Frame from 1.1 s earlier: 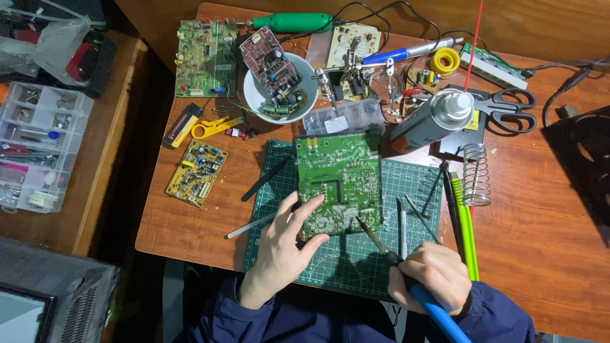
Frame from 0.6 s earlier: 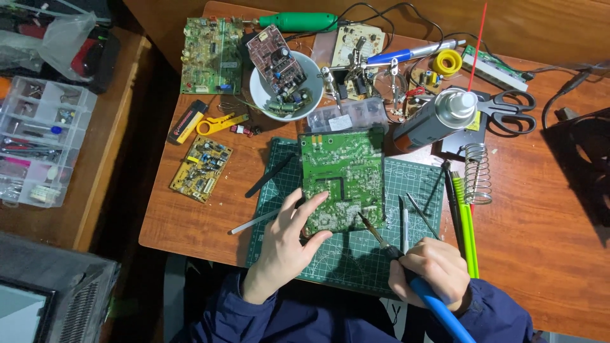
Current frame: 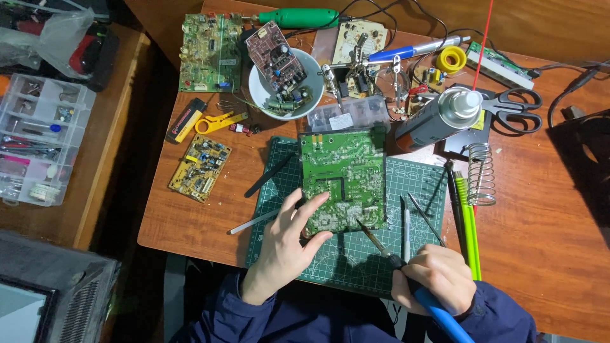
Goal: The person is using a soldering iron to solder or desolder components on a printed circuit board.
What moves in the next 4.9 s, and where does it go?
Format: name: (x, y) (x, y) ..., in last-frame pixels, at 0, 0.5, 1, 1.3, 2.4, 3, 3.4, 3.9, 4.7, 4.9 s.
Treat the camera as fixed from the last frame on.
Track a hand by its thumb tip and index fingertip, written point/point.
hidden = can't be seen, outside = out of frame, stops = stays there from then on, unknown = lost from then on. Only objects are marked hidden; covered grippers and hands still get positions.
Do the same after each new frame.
right hand: (396, 267)/(401, 271) (383, 269)/(392, 270) (387, 269)/(394, 273) (386, 270)/(395, 274) (385, 272)/(394, 276) (384, 272)/(393, 276) (387, 275)/(396, 279) (387, 272)/(396, 276) (401, 268)/(410, 275) (404, 265)/(415, 274)

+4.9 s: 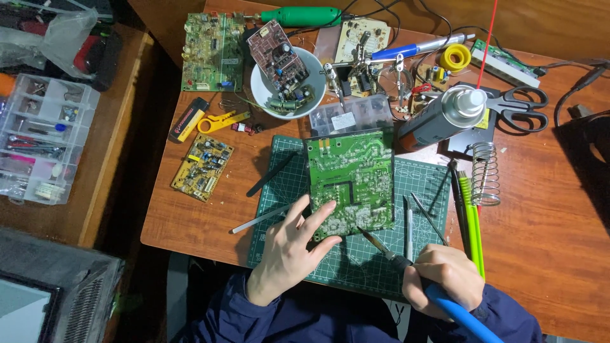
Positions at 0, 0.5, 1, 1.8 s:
left hand: (338, 239)/(331, 204) (338, 238)/(330, 205) (331, 233)/(322, 195) (333, 234)/(323, 196)

